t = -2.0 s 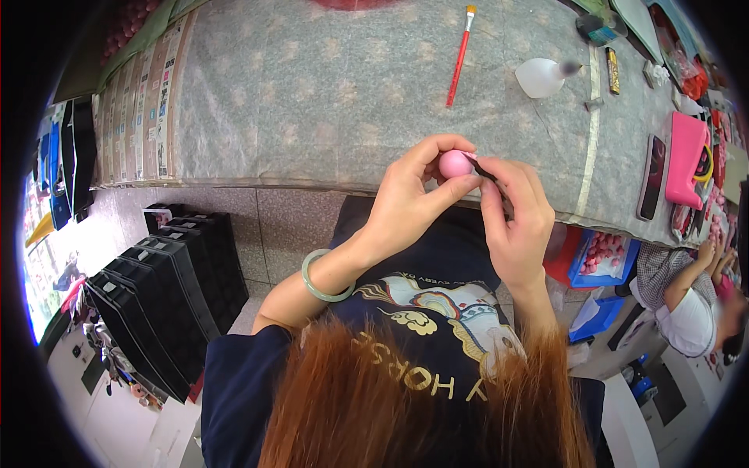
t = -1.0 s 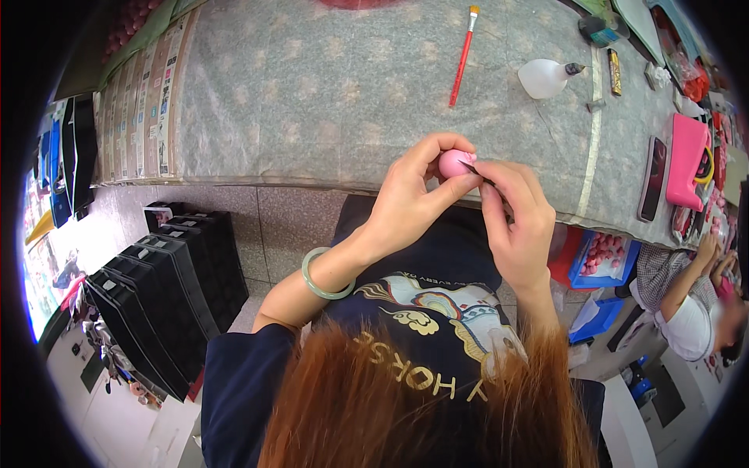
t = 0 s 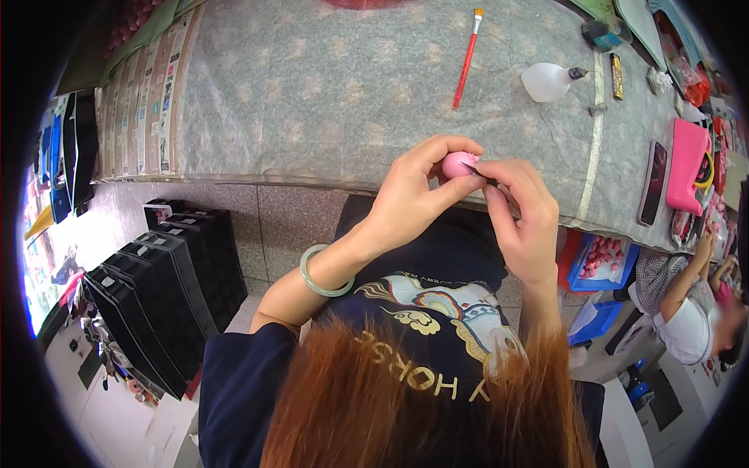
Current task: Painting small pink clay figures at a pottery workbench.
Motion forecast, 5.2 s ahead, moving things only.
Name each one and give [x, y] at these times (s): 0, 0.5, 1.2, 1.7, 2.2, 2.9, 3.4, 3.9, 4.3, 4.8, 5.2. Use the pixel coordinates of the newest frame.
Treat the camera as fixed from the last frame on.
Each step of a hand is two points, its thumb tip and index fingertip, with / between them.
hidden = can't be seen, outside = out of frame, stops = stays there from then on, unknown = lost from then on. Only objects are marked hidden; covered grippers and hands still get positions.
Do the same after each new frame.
pink clay figure: [458, 165] [456, 162] [461, 157] [462, 158] [449, 154] [444, 149] [431, 143] [440, 141] [426, 141] [462, 139] [465, 151]
craft knife: [489, 180] [488, 178] [499, 178] [502, 183] [599, 133] stops
clear squeeze bottle: [549, 82] [549, 82] [549, 82] [549, 82] [553, 82] [644, 110] stops
small red and grey sanding pad: [598, 110] [598, 110] [598, 110] [598, 110] [598, 110] [598, 110] [604, 103] [518, 135] [516, 137] [483, 155] [476, 156]
left hand: [471, 181]/[472, 152] [471, 177]/[471, 148] [473, 178]/[473, 133] [473, 177]/[471, 136] [467, 170]/[463, 143] [455, 166]/[456, 136] [441, 161]/[444, 132] [455, 153]/[453, 130] [440, 159]/[433, 122] [467, 156]/[465, 124] [467, 163]/[473, 133]
right hand: [494, 186]/[486, 165] [495, 184]/[487, 163] [501, 187]/[498, 167] [507, 186]/[506, 166] [545, 97]/[570, 82] [620, 121]/[627, 114] [599, 107]/[607, 99] [505, 137]/[504, 123] [501, 143]/[506, 120] [501, 148]/[497, 136] [489, 134]/[489, 131]

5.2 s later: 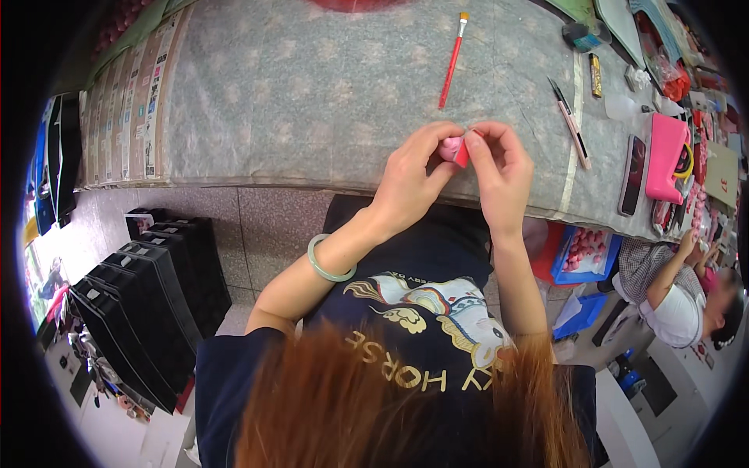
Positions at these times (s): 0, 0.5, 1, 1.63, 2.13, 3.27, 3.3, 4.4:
pink clay figure: [452, 149] [452, 145] [446, 134] [448, 136] [451, 142] [451, 146] [451, 144] [449, 140]
small red and grey sanding pad: [462, 153] [461, 143] [486, 129] [456, 144] [453, 156] [461, 156] stops
left hand: [454, 161]/[459, 132] [451, 159]/[456, 123] [452, 153]/[449, 111] [453, 155]/[447, 122] stops
right hand: [475, 132]/[474, 130] [470, 130]/[475, 125] [497, 114]/[492, 110] [467, 127]/[473, 124] [468, 132]/[474, 131] [487, 124]/[489, 124] [480, 125]/[483, 125] [475, 136]/[476, 129]

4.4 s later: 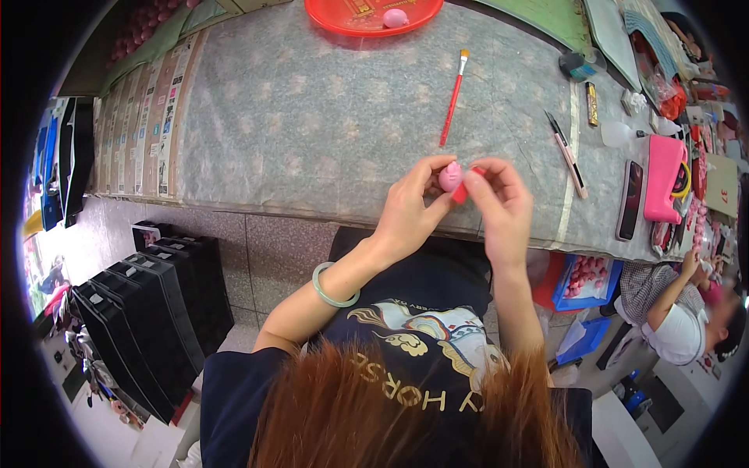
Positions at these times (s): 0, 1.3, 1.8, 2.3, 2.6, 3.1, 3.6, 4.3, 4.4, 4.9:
small red and grey sanding pad: [463, 190] [460, 192] [490, 170] [465, 192] [475, 183] [462, 195] [473, 184] [468, 187] [460, 194] [469, 187]
right hand: [475, 174]/[476, 167] [471, 176]/[476, 171] [501, 161]/[504, 155] [472, 180]/[476, 171] [480, 175]/[485, 168] [474, 178]/[479, 172] [476, 176]/[482, 174] [472, 177]/[476, 166] [468, 177]/[472, 168] [476, 172]/[480, 166]

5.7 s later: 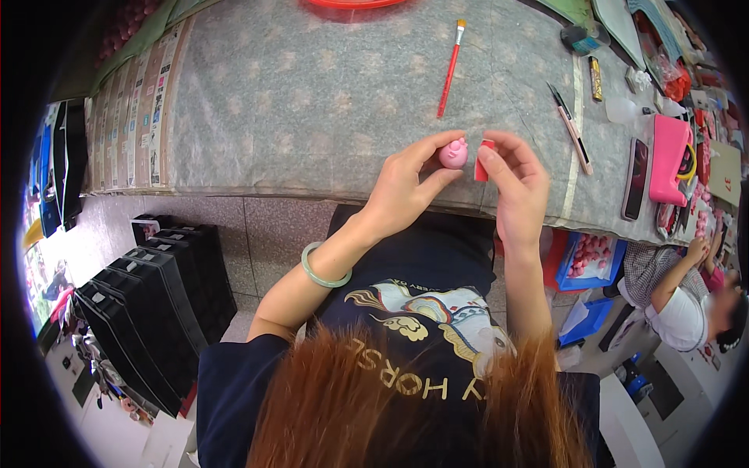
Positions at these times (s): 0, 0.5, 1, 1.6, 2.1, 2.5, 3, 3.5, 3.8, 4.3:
pink clay figure: [453, 153] [457, 154] [455, 158] [458, 157] [460, 158] [460, 158] [459, 153] [444, 173] [447, 175] [455, 169]
small red and grey sanding pad: [482, 163] [469, 159] [490, 150] [470, 163] [474, 159] [475, 160] [504, 136] [546, 80] stops
red paintbrush: [451, 69] [451, 69] [451, 69] [451, 69] [451, 69] [451, 69] [451, 69] [451, 69] [472, 58] [638, 39]
left hand: [455, 174]/[456, 135] [455, 173]/[460, 137] [459, 176]/[455, 139] [461, 174]/[458, 139] [461, 176]/[458, 142] [462, 178]/[457, 143] [465, 174]/[457, 136] [450, 190]/[444, 152] [450, 191]/[445, 153] [458, 188]/[453, 151]
right hand: [489, 150]/[490, 135] [475, 146]/[481, 147] [496, 138]/[501, 139] [475, 147]/[482, 150] [480, 146]/[488, 147] [480, 146]/[489, 148] [517, 120]/[519, 122] [467, 78]/[479, 59] [474, 66]/[471, 48] [645, 34]/[643, 39]

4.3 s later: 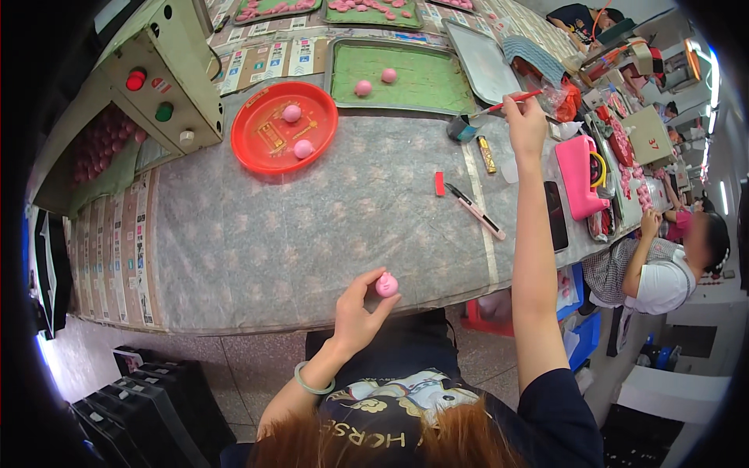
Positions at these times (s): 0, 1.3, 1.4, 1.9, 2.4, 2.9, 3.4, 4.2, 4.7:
pink clay figure: [386, 284] [381, 270] stops
red paintbrush: [503, 105] [438, 268] [442, 254] [439, 257] [431, 274] [433, 276] [576, 343] [484, 287] [449, 266]
left hand: [394, 298]/[380, 271] [391, 283]/[377, 258] [390, 282]/[376, 258] [385, 284]/[376, 259] [384, 284]/[377, 261] [382, 281]/[372, 256] [380, 282]/[369, 256] [384, 283]/[372, 259] [389, 283]/[374, 259]
right hand: [510, 95]/[511, 98] [433, 255]/[430, 259] [429, 254]/[427, 258] [422, 260]/[422, 262] [413, 269]/[414, 270] [411, 275]/[413, 275] [591, 303]/[583, 295] [619, 406]/[631, 409] [442, 259]/[429, 256]

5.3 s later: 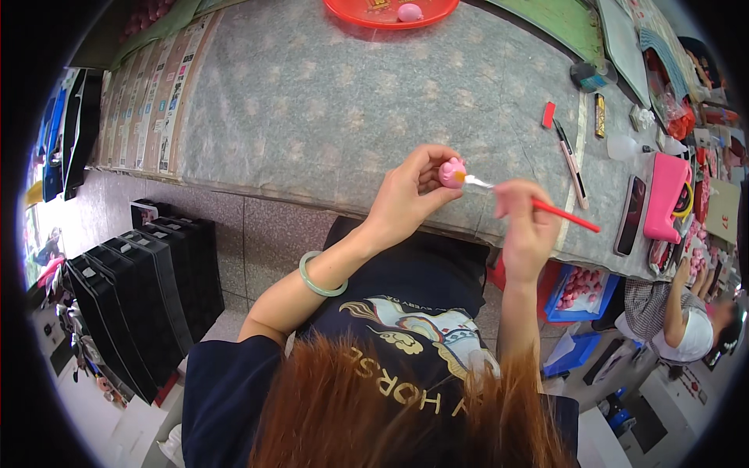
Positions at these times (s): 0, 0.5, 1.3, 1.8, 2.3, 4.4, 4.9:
pink clay figure: [452, 173] [451, 174] [457, 175] [446, 174] [456, 182] [455, 193] [459, 187]
red paintbrush: [527, 201] [526, 207] [537, 214] [561, 205] [531, 210] [566, 226] [557, 219]
left hand: [457, 191]/[454, 158] [457, 194]/[457, 162] [463, 197]/[455, 163] [457, 194]/[450, 157] [463, 206]/[463, 163] [462, 214]/[466, 177] [463, 206]/[465, 172]
right hand: [513, 184]/[498, 187] [508, 186]/[495, 188] [519, 192]/[506, 197] [556, 184]/[553, 165] [507, 197]/[511, 171] [548, 206]/[536, 206] [543, 202]/[533, 202]

